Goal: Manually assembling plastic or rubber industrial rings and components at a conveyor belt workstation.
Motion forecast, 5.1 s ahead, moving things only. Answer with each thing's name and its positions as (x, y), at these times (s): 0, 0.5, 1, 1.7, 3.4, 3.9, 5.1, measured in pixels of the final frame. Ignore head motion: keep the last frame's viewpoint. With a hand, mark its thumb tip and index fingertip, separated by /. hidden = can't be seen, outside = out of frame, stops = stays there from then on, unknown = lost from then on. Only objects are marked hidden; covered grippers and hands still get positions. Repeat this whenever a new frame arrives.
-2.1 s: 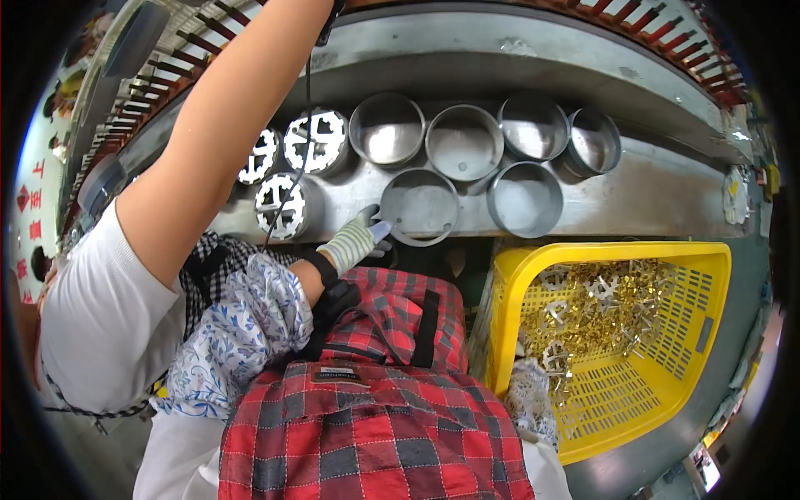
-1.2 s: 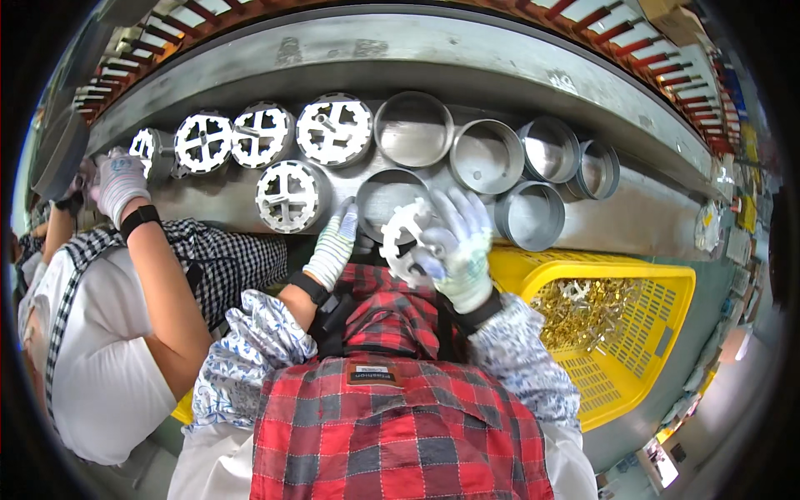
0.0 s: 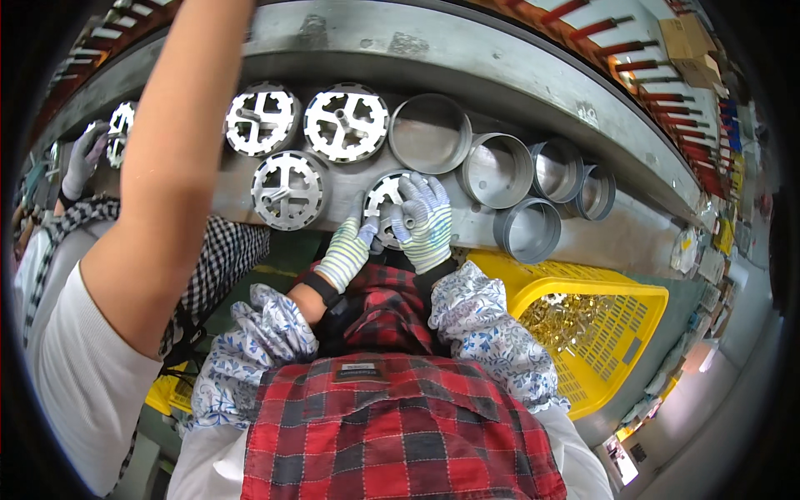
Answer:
gray round housing: (396, 210) (311, 177) (331, 196) stops
gray round housing: (430, 132) (430, 132) (430, 132) (430, 132) (426, 134) (430, 136) (361, 114)
notched metal wheel with gold clips: (396, 209) (313, 172) (329, 197) stops
notched metal wheel with gold clips: hidden (543, 348) (501, 339) (575, 336) (427, 125) (428, 126) (355, 107)
left hand: (376, 220)/(362, 195) (165, 32)/(177, 15) (250, 176)/(254, 176) (515, 279)/(491, 271) (402, 143)/(390, 122) (409, 148)/(395, 127) (301, 111)/(311, 88)
right hand: (392, 209)/(402, 205) (324, 211)/(334, 174) (513, 328)/(512, 329) (551, 337)/(561, 342) (434, 124)/(437, 127) (441, 127)/(444, 128) (580, 309)/(587, 303)

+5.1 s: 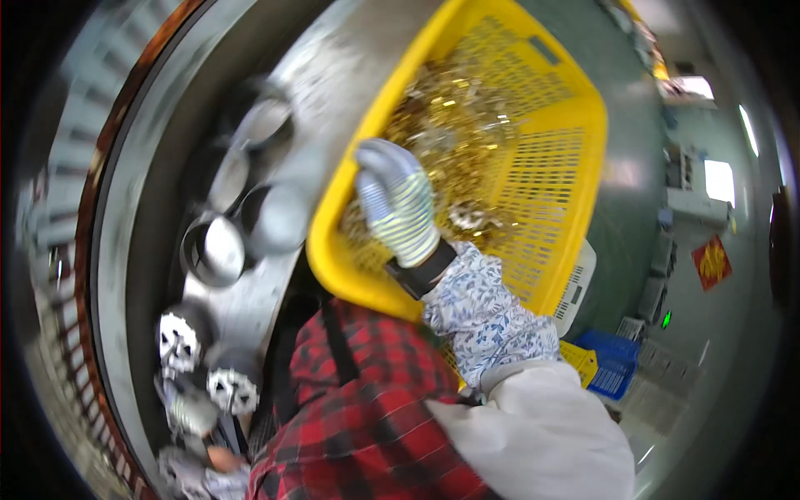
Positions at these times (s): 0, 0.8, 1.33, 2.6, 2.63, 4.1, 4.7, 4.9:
gray round housing: (185, 332) (192, 389) (179, 360) stops
gray round housing: (214, 249) (214, 249) (208, 276) (210, 314) (211, 313) (190, 309) stops
gray round housing: (274, 219) (274, 219) (274, 219) (274, 219) (274, 219) (274, 219) (253, 243) (236, 264)
notched metal wheel with gold clips: (179, 340) (185, 396) (175, 363) stops
notched metal wheel with gold clips: hidden (428, 265) (324, 352) (211, 313) (212, 312) (184, 313) stops
notched metal wheel with gold clips: hidden hidden hidden hidden hidden (404, 202) (429, 251) (408, 250)
left hand: (177, 388)/(161, 379) (217, 362)/(207, 347) (215, 299)/(210, 292) (224, 328)/(207, 320) (226, 327)/(210, 320) (250, 312)/(240, 300) (223, 284)/(214, 280) (225, 296)/(216, 291)
right hand: (353, 191)/(351, 174) (420, 267)/(420, 259) (375, 354)/(342, 340) (214, 310)/(199, 299) (215, 310)/(200, 299) (250, 255)/(238, 234) (399, 240)/(407, 242) (404, 256)/(407, 249)

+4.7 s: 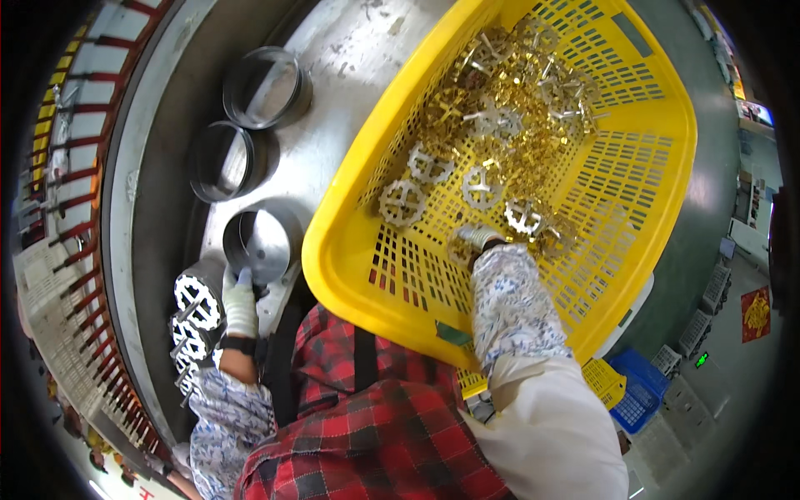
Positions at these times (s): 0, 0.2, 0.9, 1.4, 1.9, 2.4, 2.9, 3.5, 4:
gray round housing: (261, 242) (245, 261) (258, 259) (261, 249) (239, 268) (244, 263) (241, 259) (218, 253) (194, 247)
gray round housing: (228, 161) (228, 161) (228, 161) (228, 161) (228, 161) (228, 161) (228, 161) (228, 161) (238, 185)
notched metal wheel with gold clips: (466, 246) (443, 241) (468, 198) (244, 322) (220, 284) (230, 274) (220, 270) (193, 258) (190, 250)
left hand: (232, 278)/(226, 269) (235, 288)/(228, 278) (246, 289)/(236, 277) (233, 278)/(250, 266) (242, 281)/(240, 264) (243, 281)/(239, 264) (240, 292)/(233, 279) (217, 239)/(207, 217) (242, 225)/(244, 215)
right hand: (435, 231)/(445, 229) (436, 250)/(443, 239) (466, 204)/(468, 209) (246, 310)/(247, 297) (224, 283)/(223, 272) (233, 274)/(230, 266) (219, 294)/(220, 277) (451, 116)/(456, 94) (439, 128)/(445, 124)

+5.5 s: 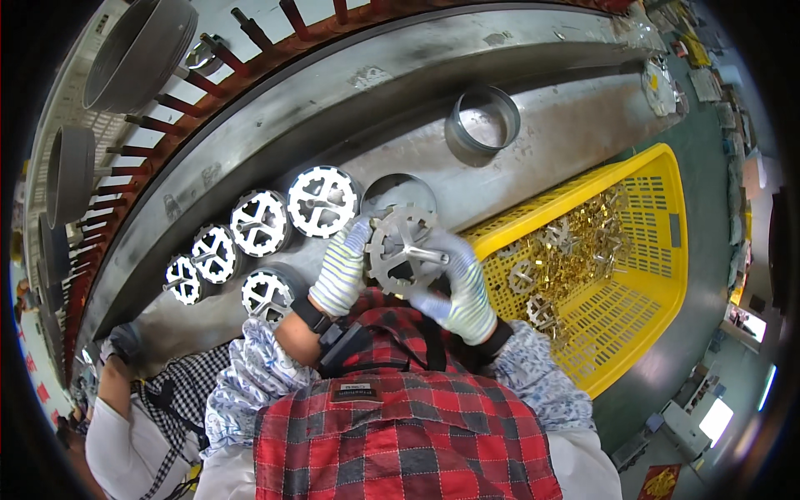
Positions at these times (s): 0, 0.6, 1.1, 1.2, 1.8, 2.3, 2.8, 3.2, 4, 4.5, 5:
gray round housing: (399, 203) (398, 211) (390, 206) (397, 205) (403, 198) (364, 226) (375, 235) (361, 259) (344, 268) (367, 250) (369, 249)
notched metal wheel with gold clips: (406, 250) (401, 212) (386, 207) (394, 206) (394, 200) (359, 227) (374, 235) (359, 260) (359, 260) (363, 254) (365, 253)
left hand: (364, 223)/(382, 222) (376, 229)/(367, 214) (378, 237)/(361, 219) (396, 240)/(395, 239) (390, 219)/(375, 204) (365, 249)/(344, 235) (369, 249)/(347, 234) (354, 272)/(333, 248) (112, 211)/(130, 213) (342, 262)/(333, 248) (367, 270)/(344, 255)
right hand: (413, 293)/(424, 258) (399, 197)/(405, 183) (386, 197)/(393, 182) (391, 203)/(394, 190) (396, 184)/(402, 174) (360, 214)/(367, 201) (373, 216)/(375, 201) (357, 249)/(349, 234) (355, 246)/(350, 230) (349, 250)/(360, 221) (357, 252)/(372, 215)

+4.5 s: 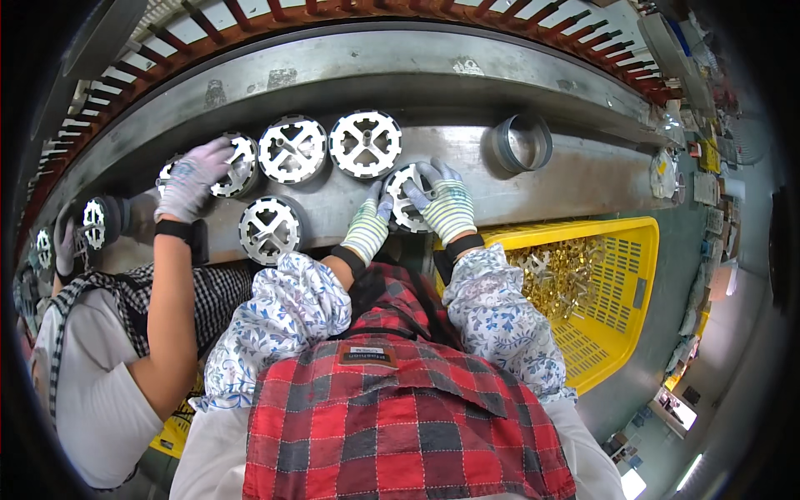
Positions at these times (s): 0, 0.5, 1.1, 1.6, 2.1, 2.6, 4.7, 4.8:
gray round housing: (415, 197) (418, 201) (426, 201) (424, 199) (433, 189) (437, 186) (320, 157) (320, 151)
notched metal wheel with gold clips: (415, 197) (418, 200) (425, 198) (448, 205) (454, 189) (438, 183) (316, 147) (319, 142)
left hand: (389, 198)/(377, 184) (403, 215)/(379, 196) (406, 211)/(384, 192) (405, 211)/(384, 190) (398, 205)/(390, 188) (410, 193)/(397, 174) (263, 199)/(275, 189) (262, 194)/(273, 185)
right hand: (408, 188)/(424, 170) (410, 194)/(435, 171) (429, 183)/(432, 165) (449, 189)/(451, 174) (460, 172)/(468, 157) (444, 164)/(451, 148) (350, 178)/(368, 137) (376, 172)/(393, 133)

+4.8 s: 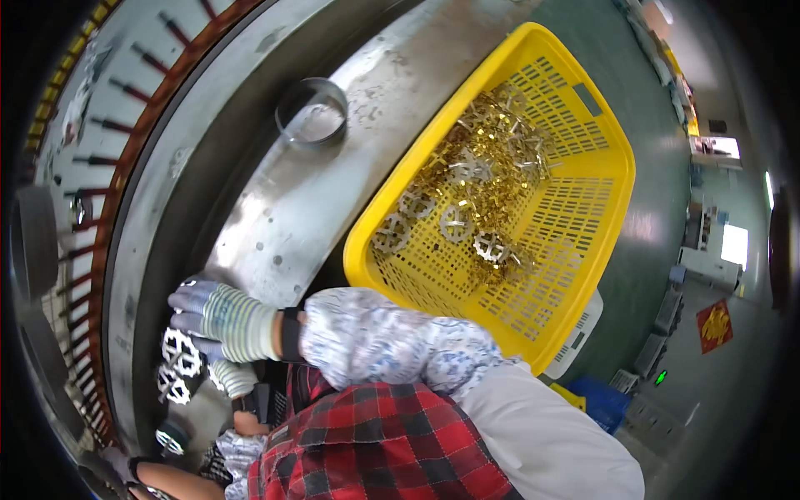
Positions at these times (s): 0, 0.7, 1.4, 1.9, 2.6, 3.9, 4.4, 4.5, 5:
gray round housing: (205, 301) (205, 270) stops
gray round housing: (312, 112) (312, 112) (336, 92) (303, 170) (263, 210) (264, 203) (235, 235) (221, 250) (190, 294)
notched metal wheel with gold clips: (195, 305) (198, 274) stops
notched metal wheel with gold clips: hidden hidden (487, 217) (383, 266) (248, 217) (254, 204) (229, 238) (215, 255) (182, 295)
left hand: (214, 351)/(215, 335) (302, 221)/(293, 199) (331, 154)/(340, 126) (295, 204)/(296, 197) (272, 227)/(257, 216) (275, 223)/(252, 206) (181, 283)/(178, 277) (87, 366)/(84, 365) (183, 319)/(181, 313)
right hand: (212, 332)/(192, 300) (453, 193)/(464, 189) (532, 213)/(499, 189) (399, 224)/(359, 219) (258, 215)/(267, 202) (269, 203)/(269, 186) (239, 246)/(234, 227) (228, 261)/(217, 243) (225, 290)/(205, 270)

